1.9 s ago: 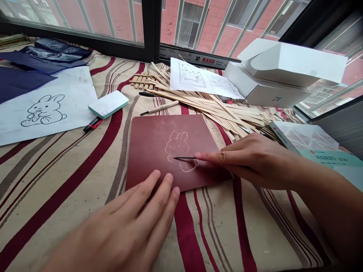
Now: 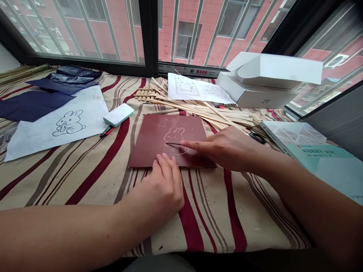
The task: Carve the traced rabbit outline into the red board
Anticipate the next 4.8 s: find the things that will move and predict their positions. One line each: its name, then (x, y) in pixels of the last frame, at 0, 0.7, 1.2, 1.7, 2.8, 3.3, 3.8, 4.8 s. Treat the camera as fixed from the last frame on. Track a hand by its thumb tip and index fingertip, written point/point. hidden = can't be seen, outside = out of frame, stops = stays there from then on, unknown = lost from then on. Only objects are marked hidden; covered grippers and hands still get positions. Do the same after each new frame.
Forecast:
right hand: (205, 146)/(182, 143) (217, 144)/(184, 143) (207, 142)/(181, 142) (204, 148)/(186, 143) (201, 150)/(179, 146) stops

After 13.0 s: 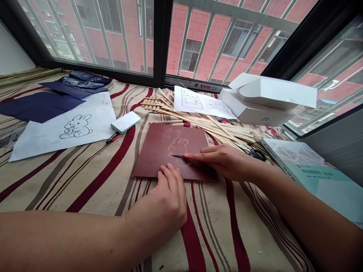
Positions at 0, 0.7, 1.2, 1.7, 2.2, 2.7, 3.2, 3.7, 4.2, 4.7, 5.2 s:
black-handled carving knife: (185, 157) (185, 157) (185, 157) (185, 156) (185, 157) (184, 156) (185, 157) (185, 157) (185, 157) (207, 131) (206, 130)
left hand: (173, 196)/(179, 172) (171, 194)/(177, 170) (172, 196)/(178, 172) (173, 196)/(178, 171) (173, 197)/(178, 171) (172, 195)/(178, 171) (175, 196)/(179, 172) (173, 196)/(178, 171) (172, 194)/(178, 171) (173, 205)/(184, 171) (169, 209)/(182, 168)
right hand: (204, 157)/(182, 156) (204, 157)/(183, 156) (203, 157)/(183, 157) (204, 157)/(183, 157) (204, 157)/(183, 157) (204, 158)/(182, 156) (204, 159)/(183, 157) (204, 158)/(183, 157) (205, 159)/(183, 158) (214, 140)/(204, 125) (215, 131)/(208, 131)

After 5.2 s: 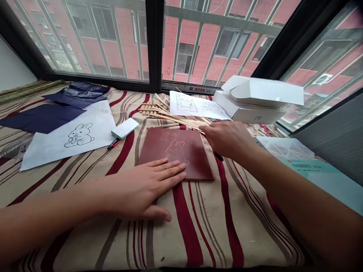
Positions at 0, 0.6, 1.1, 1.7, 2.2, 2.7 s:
black-handled carving knife: (202, 133) (205, 138) (209, 146) stops
wooden-handled carving tool: (167, 125) (167, 119) (189, 121) (166, 129) (166, 130) (152, 136)
left hand: (168, 208)/(180, 169) (155, 151)/(157, 142) (155, 151)/(157, 143) (155, 150)/(155, 149) (156, 150)/(155, 149) (152, 147)/(154, 151)
right hand: (210, 133)/(204, 134) (167, 118)/(164, 117) (191, 118)/(192, 115) (152, 112)/(165, 126) (153, 111)/(165, 125) (134, 133)/(156, 143)

